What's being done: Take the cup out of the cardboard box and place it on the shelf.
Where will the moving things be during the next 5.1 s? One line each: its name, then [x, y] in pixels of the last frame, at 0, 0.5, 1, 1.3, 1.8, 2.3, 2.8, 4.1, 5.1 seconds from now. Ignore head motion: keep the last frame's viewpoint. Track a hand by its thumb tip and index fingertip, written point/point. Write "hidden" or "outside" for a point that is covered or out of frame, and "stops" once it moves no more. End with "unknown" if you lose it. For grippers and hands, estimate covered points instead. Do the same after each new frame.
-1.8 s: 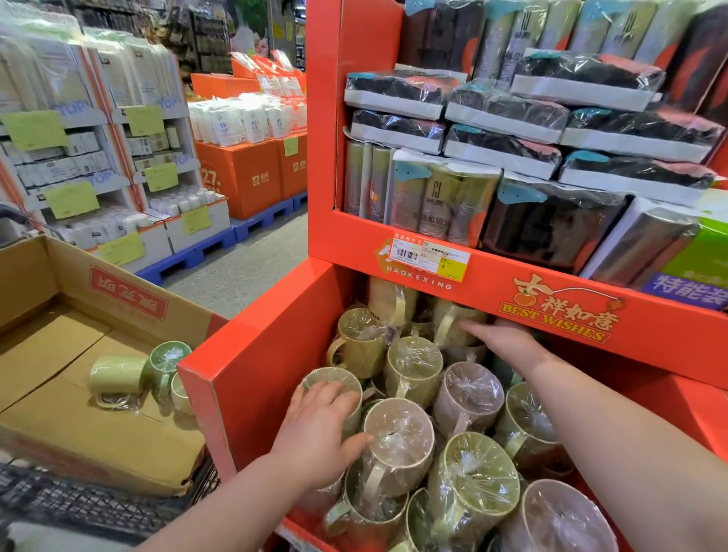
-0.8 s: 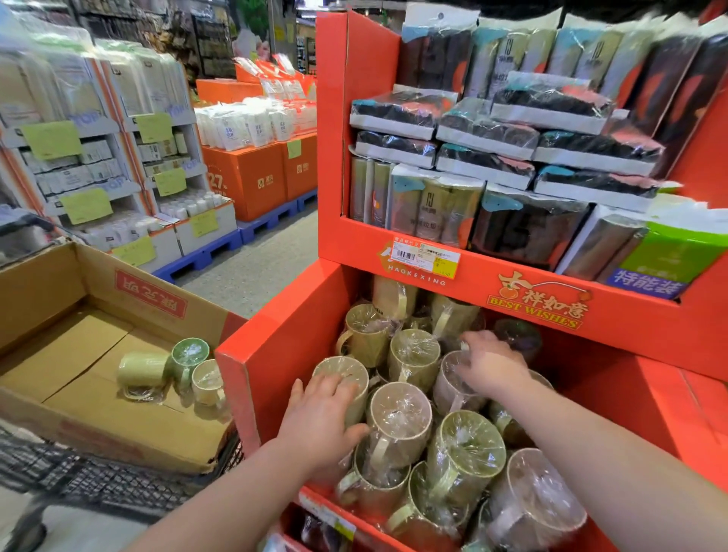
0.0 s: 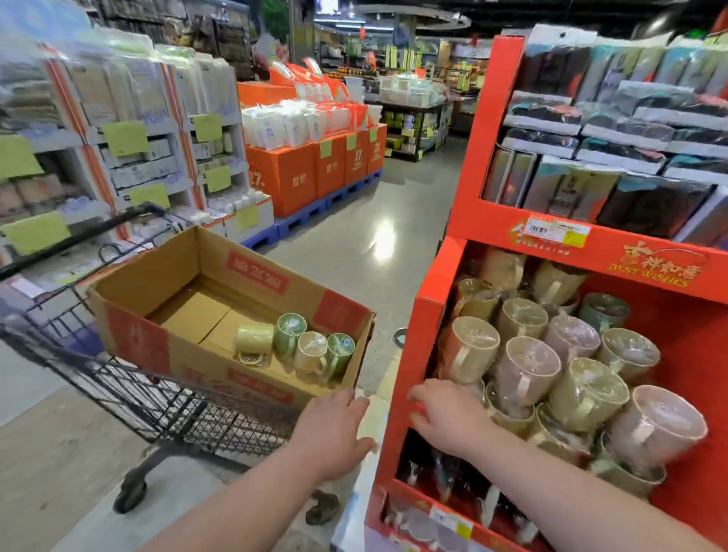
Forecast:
olive-yellow mug: [255, 339] [255, 339] [255, 339] [255, 339] [255, 339] [255, 334] [254, 338] [307, 372] [301, 353]
green mug: [290, 335] [290, 335] [290, 335] [290, 335] [290, 335] [290, 335] [290, 335] [288, 331] [274, 329]
left hand: [376, 435]/[366, 396] [254, 456]/[248, 419] [219, 370]/[212, 346] [235, 340]/[232, 322] [235, 322]/[239, 309] [242, 342]/[249, 312] [245, 340]/[250, 319] [301, 349]/[286, 354] [264, 326]/[263, 329]
right hand: [411, 404]/[408, 394] [303, 419]/[307, 412] [268, 360]/[268, 356] [287, 339]/[286, 340] [266, 336]/[271, 336] [264, 343]/[270, 346] [260, 348]/[267, 348] [307, 371]/[310, 368] [302, 354]/[305, 356]

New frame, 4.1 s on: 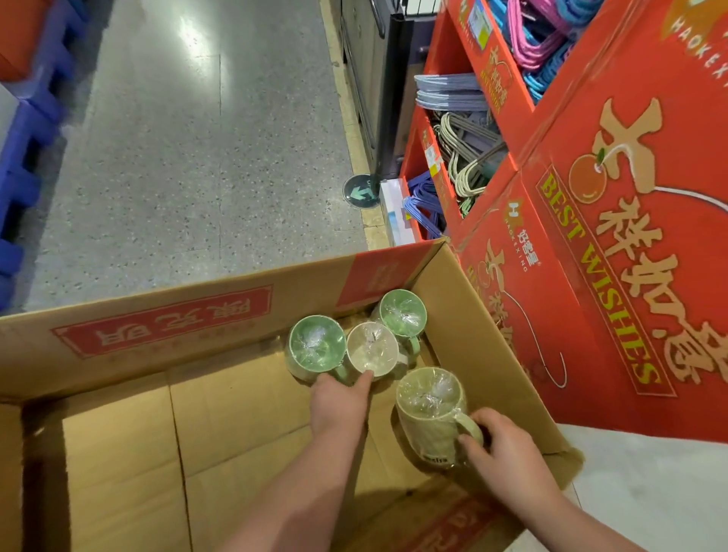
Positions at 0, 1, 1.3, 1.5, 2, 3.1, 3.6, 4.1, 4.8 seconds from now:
olive-yellow mug: [431, 414] [415, 408] [436, 405] [501, 424] outside outside outside outside outside
green mug: [315, 348] [318, 386] [345, 391] [403, 409] outside outside outside outside outside
left hand: [369, 369]/[341, 383] [304, 405]/[296, 399] [330, 414]/[327, 414] [389, 434]/[382, 436] outside outside outside outside outside
right hand: [456, 433]/[463, 430] [445, 429]/[460, 433] [475, 433]/[491, 445] [552, 465]/[570, 481] outside outside outside outside outside

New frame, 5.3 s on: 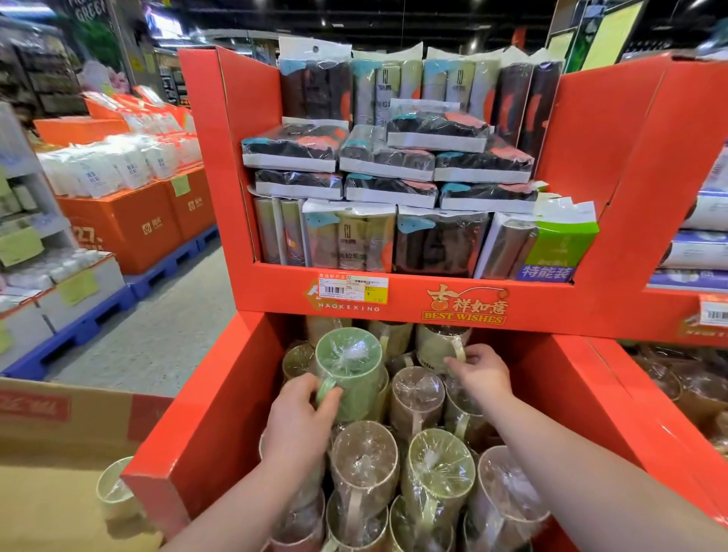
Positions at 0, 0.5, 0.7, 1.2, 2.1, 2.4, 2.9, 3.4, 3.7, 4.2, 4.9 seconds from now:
green mug: [349, 371] [337, 370] [344, 376] [331, 384] [331, 381] [337, 376] stops
left hand: [334, 381]/[316, 404] [313, 380]/[302, 398] [316, 379]/[308, 393] [298, 401]/[292, 407] [306, 413]/[287, 387] [300, 439]/[285, 414] outside/[247, 530] outside outside outside outside/[46, 538]
right hand: [445, 355]/[461, 351] [370, 380]/[394, 335] [344, 392]/[373, 337] [331, 392]/[354, 345] [340, 401]/[367, 346] [354, 433]/[358, 403] [302, 533]/[309, 498] outside outside outside [100, 522]/[117, 506]

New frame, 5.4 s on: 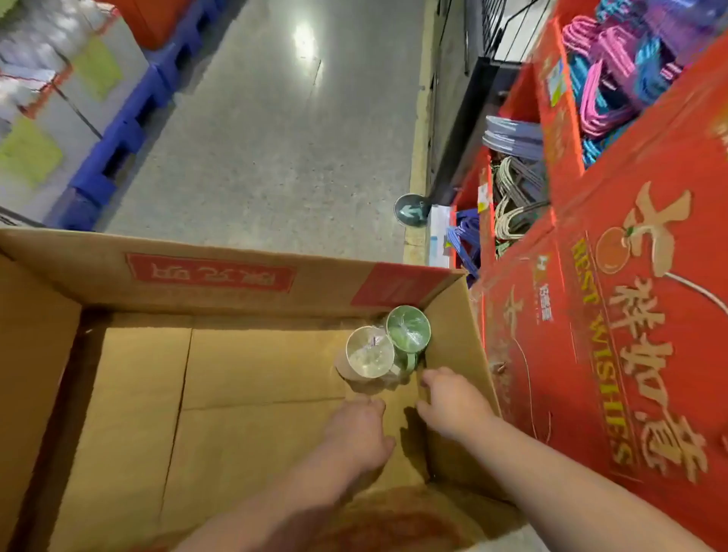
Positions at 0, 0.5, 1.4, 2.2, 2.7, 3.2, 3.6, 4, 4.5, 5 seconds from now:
cream mug: [367, 354] [367, 354] [356, 341] [375, 349] [496, 514] outside outside outside outside outside
green mug: [407, 332] [407, 332] [406, 341] [457, 386] outside hidden hidden hidden hidden hidden
left hand: [394, 432]/[381, 406] [395, 404]/[383, 377] [349, 373]/[344, 370] [358, 373]/[357, 372] [464, 545]/outside outside outside outside outside outside
right hand: [418, 395]/[419, 383] [408, 382]/[415, 367] [412, 369]/[416, 380] [466, 401]/[477, 423] outside unknown

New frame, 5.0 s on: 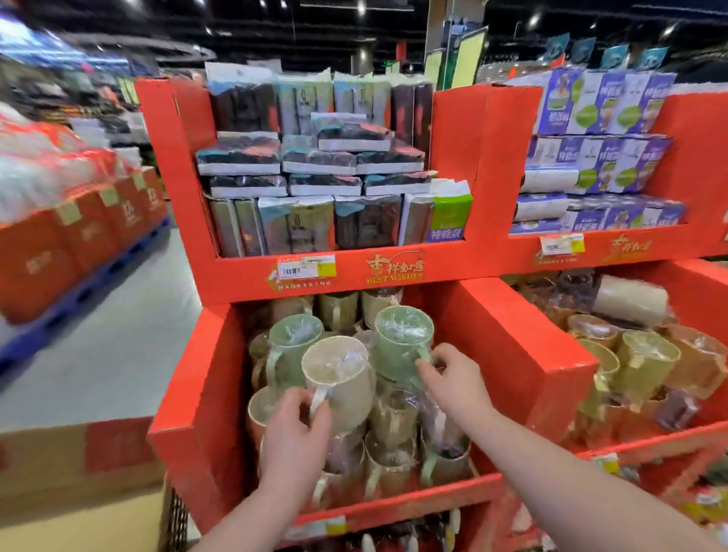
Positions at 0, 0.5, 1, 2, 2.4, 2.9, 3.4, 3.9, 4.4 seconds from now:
cream mug: [338, 380] [310, 388] [312, 380] [310, 373] [345, 350] [394, 332] [437, 332] [417, 343] [413, 341]
green mug: [403, 344] [419, 313] [402, 313] [379, 322] [391, 309] [391, 309] [386, 321] [383, 320] [380, 324]
left hand: [322, 402]/[321, 409] [297, 412]/[300, 419] [297, 404]/[300, 414] [295, 398]/[293, 408] [331, 375]/[330, 384] [377, 347]/[377, 355] [381, 350]/[350, 330] [366, 354]/[356, 361] [360, 365]/[355, 374]
right hand: [420, 359]/[426, 369] [377, 339]/[391, 350] [352, 345]/[373, 356] [358, 355]/[367, 366] [384, 331]/[382, 334] [407, 334]/[394, 280] [433, 341]/[443, 289] [416, 355]/[421, 305] [413, 352]/[418, 302]

